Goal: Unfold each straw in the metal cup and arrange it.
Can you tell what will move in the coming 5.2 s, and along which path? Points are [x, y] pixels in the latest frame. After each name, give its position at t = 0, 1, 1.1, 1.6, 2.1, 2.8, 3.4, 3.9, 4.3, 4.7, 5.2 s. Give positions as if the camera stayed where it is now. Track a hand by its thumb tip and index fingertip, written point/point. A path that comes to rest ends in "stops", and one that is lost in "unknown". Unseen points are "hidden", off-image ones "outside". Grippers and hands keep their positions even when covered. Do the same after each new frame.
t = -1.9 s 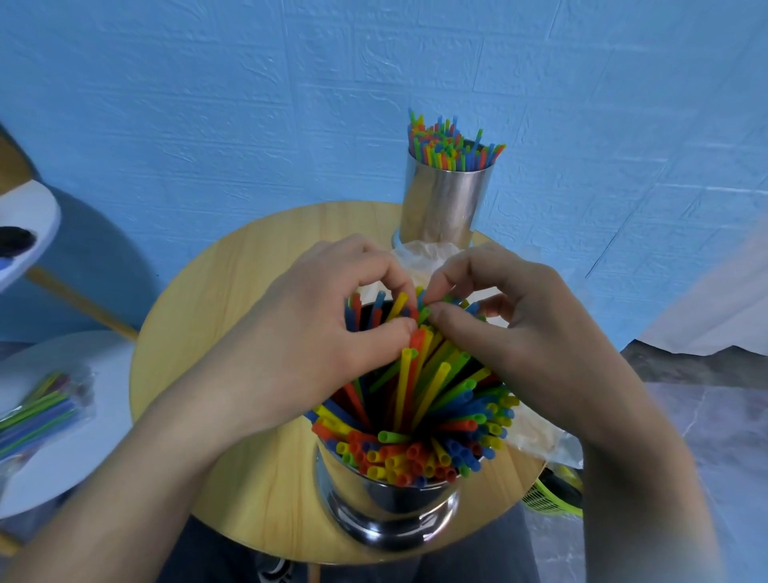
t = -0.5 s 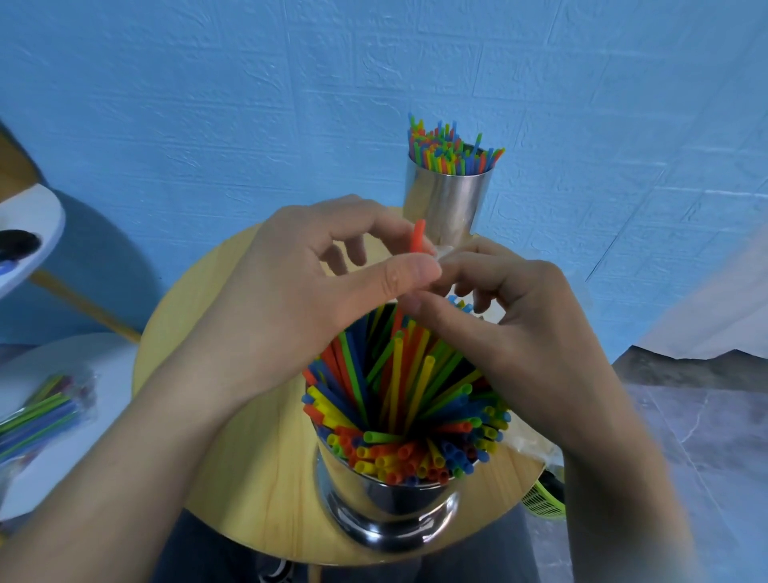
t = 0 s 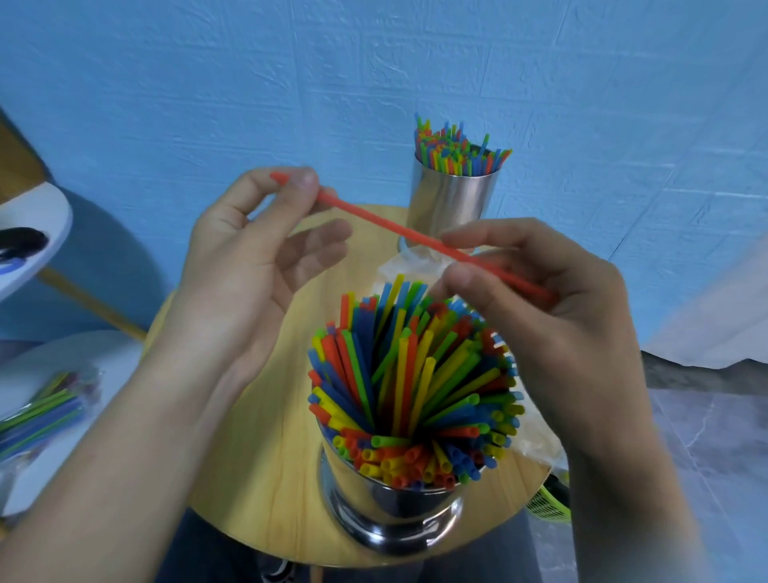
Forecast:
blue plastic straw: hidden hidden hidden hidden [400, 316] [399, 230] [465, 291] hidden hidden hidden hidden
green plastic straw: hidden hidden hidden hidden hidden hidden hidden [327, 221] [434, 237] [537, 279] [444, 302]
left hand: [310, 177]/[309, 189] [382, 316]/[401, 282] [389, 317]/[410, 286] [415, 308]/[404, 304] [419, 289]/[420, 282] [288, 164]/[283, 151] [415, 281]/[424, 279] [270, 132]/[277, 120] [295, 188]/[294, 187] [413, 301]/[430, 284] [406, 268]/[409, 265]
right hand: [448, 271]/[449, 247] [430, 279]/[428, 306] [421, 287]/[426, 310] [423, 298]/[415, 308] [431, 293]/[420, 301] [437, 286]/[433, 249] [465, 258]/[466, 282] [425, 302]/[425, 318] [475, 264]/[468, 242] [600, 204]/[564, 254] [443, 274]/[454, 259]

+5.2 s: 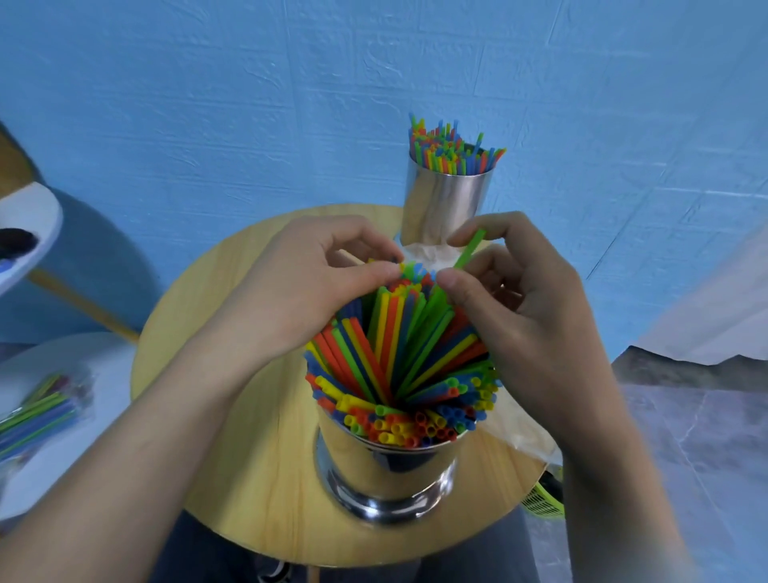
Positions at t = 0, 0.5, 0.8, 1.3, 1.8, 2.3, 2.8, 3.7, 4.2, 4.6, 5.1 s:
blue plastic straw: hidden [355, 225] [333, 203] [541, 256] [444, 303] hidden hidden hidden hidden hidden hidden
green plastic straw: hidden hidden hidden hidden hidden hidden hidden hidden [344, 234] [393, 238] [524, 271]
left hand: [401, 267]/[404, 264] [344, 157]/[346, 140] [221, 119]/[219, 118] [390, 258]/[397, 233] [402, 312]/[403, 276] [404, 308]/[419, 286] [408, 319]/[414, 301] [424, 283]/[414, 284] [312, 156]/[326, 150] [272, 170]/[271, 172] [387, 279]/[410, 280]
right hand: [438, 273]/[449, 257] [426, 301]/[421, 293] [433, 289]/[438, 241] [619, 199]/[564, 238] [443, 273]/[444, 240] [432, 280]/[409, 276] [430, 294]/[421, 302] [438, 283]/[428, 294] [434, 295]/[423, 277] [433, 293]/[423, 253] [569, 213]/[531, 261]

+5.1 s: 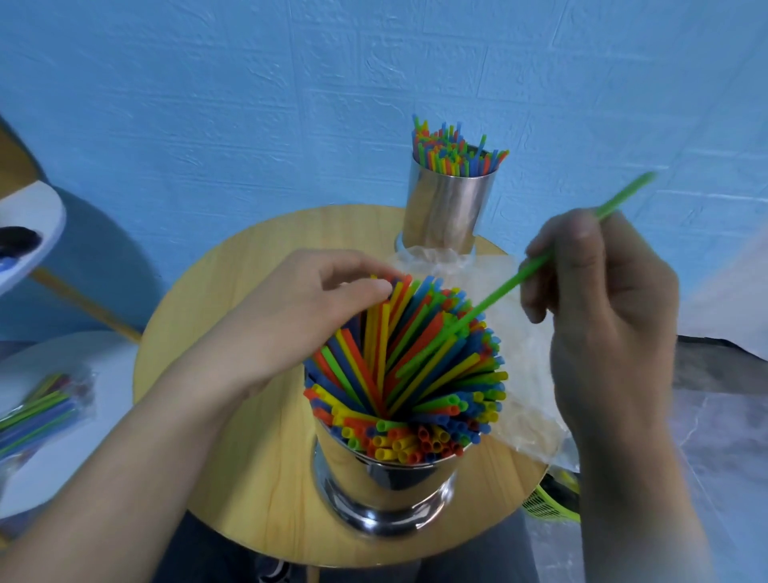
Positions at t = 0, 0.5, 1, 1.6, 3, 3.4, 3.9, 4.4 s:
green plastic straw: [526, 273] [444, 322] hidden hidden hidden hidden hidden hidden
pair of blue and red straws: hidden hidden [359, 245] [348, 219] hidden hidden hidden hidden
red plastic straw: hidden hidden hidden hidden [349, 262] [349, 220] [520, 254] [472, 297]
left hand: [388, 280]/[412, 281] [402, 277]/[407, 281] [341, 161]/[355, 157] [239, 144]/[243, 146] [360, 198]/[369, 185] [284, 163]/[285, 161] [396, 283]/[397, 271] [383, 291]/[394, 294]
right hand: [572, 215]/[533, 263] [455, 272]/[454, 263] [440, 289]/[432, 308] [435, 286]/[424, 260] [425, 303]/[413, 304] [420, 302]/[417, 264] [578, 217]/[536, 251] [486, 250]/[480, 282]

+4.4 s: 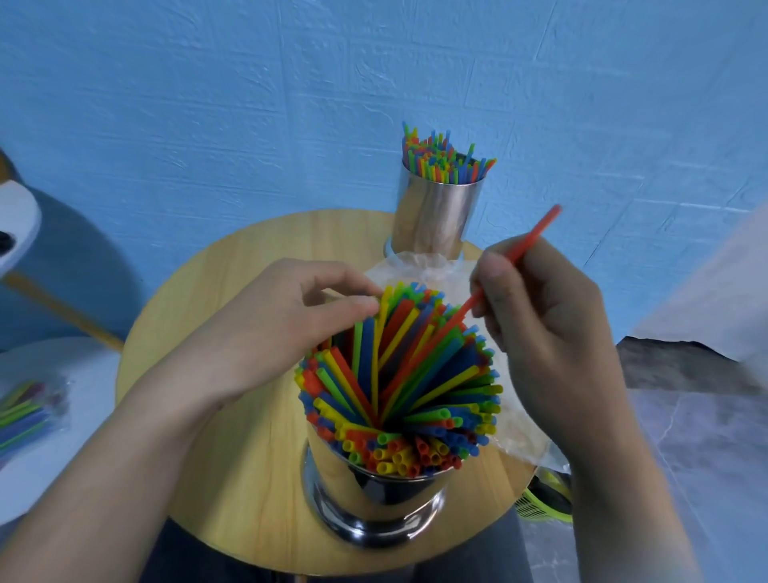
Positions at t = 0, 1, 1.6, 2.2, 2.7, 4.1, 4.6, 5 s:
red plastic straw: [469, 304] [407, 377] [407, 377] hidden hidden hidden hidden hidden
green plastic straw: hidden [344, 239] [523, 284] [428, 340] hidden hidden hidden hidden
pair of green and blue straws: hidden hidden hidden hidden hidden [390, 335] [401, 344] [412, 341]
left hand: [380, 297]/[390, 301] [319, 149]/[322, 143] [373, 287]/[377, 267] [400, 330]/[396, 314] [410, 333]/[392, 313] [427, 298]/[415, 285] [452, 320]/[422, 302] [440, 332]/[429, 289]
right hand: [482, 259]/[476, 289] [428, 318]/[428, 300] [589, 235]/[542, 269] [434, 305]/[434, 305] [438, 314]/[432, 315] [446, 301]/[427, 314] [411, 343]/[398, 325] [409, 328]/[408, 341]

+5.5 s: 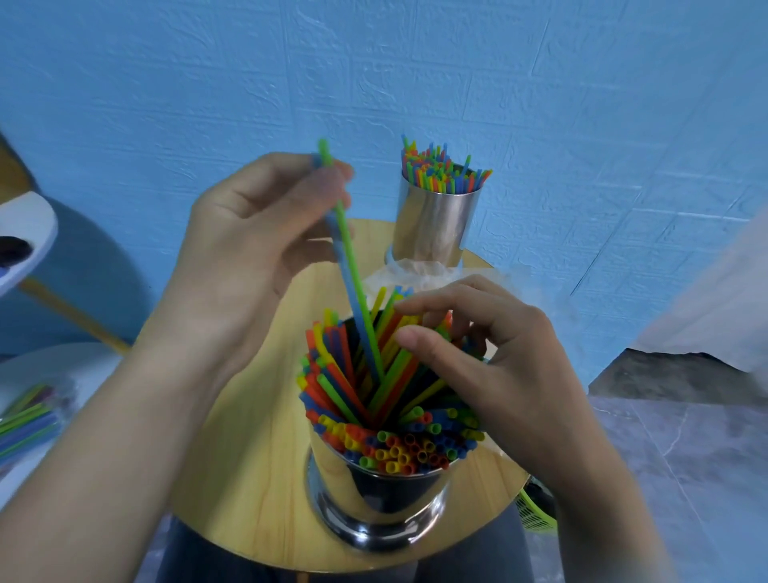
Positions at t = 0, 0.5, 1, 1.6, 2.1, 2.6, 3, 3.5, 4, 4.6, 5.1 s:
pair of green and blue straws: [350, 264] [478, 265] [444, 331] hidden hidden hidden hidden hidden hidden hidden hidden
pair of green and blue straws: hidden hidden hidden hidden hidden [375, 289] [321, 229] [444, 260] [506, 316] [393, 375] hidden
left hand: [355, 188]/[353, 191] [354, 247]/[351, 258] [401, 309]/[418, 301] [400, 307]/[400, 294] [398, 302]/[405, 296] [398, 239]/[397, 230] [255, 157]/[250, 157] [320, 236]/[321, 242] [377, 325]/[388, 315] [353, 308]/[357, 313] [373, 286]/[367, 288]
right hand: [400, 336]/[394, 317] [497, 259]/[497, 268] [455, 284]/[450, 311] [426, 309]/[421, 321] [433, 302]/[423, 322] [435, 304]/[422, 319] [419, 315]/[413, 291] [491, 262]/[477, 262] [581, 247]/[535, 298] [418, 293]/[394, 325] [407, 324]/[400, 327]

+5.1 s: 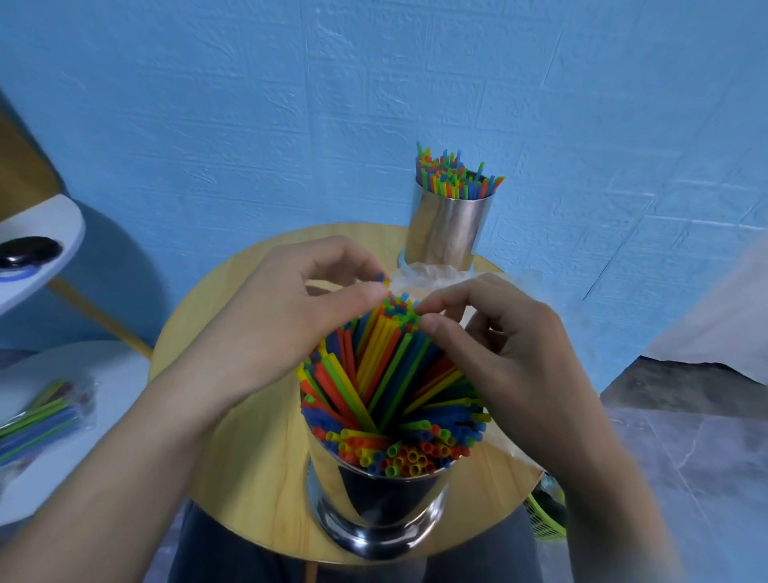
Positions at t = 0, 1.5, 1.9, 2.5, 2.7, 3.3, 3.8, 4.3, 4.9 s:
blue plastic straw: [366, 319] [435, 351] hidden hidden hidden hidden hidden hidden hidden
blue plastic straw: hidden hidden hidden hidden hidden [380, 298] [355, 258] [523, 312] [443, 351]
left hand: [392, 285]/[386, 286] [381, 303]/[394, 307] [384, 307]/[392, 308] [405, 306]/[411, 305] [409, 308]/[408, 310] [399, 253]/[402, 255] [283, 174]/[283, 176] [394, 293]/[405, 279] [412, 315]/[417, 315]
right hand: [425, 321]/[418, 324] [442, 300]/[440, 315] [431, 314]/[409, 312] [426, 324]/[417, 326] [426, 322]/[417, 326] [443, 302]/[427, 323] [420, 339]/[414, 297] [621, 250]/[565, 284] [444, 314]/[448, 310]

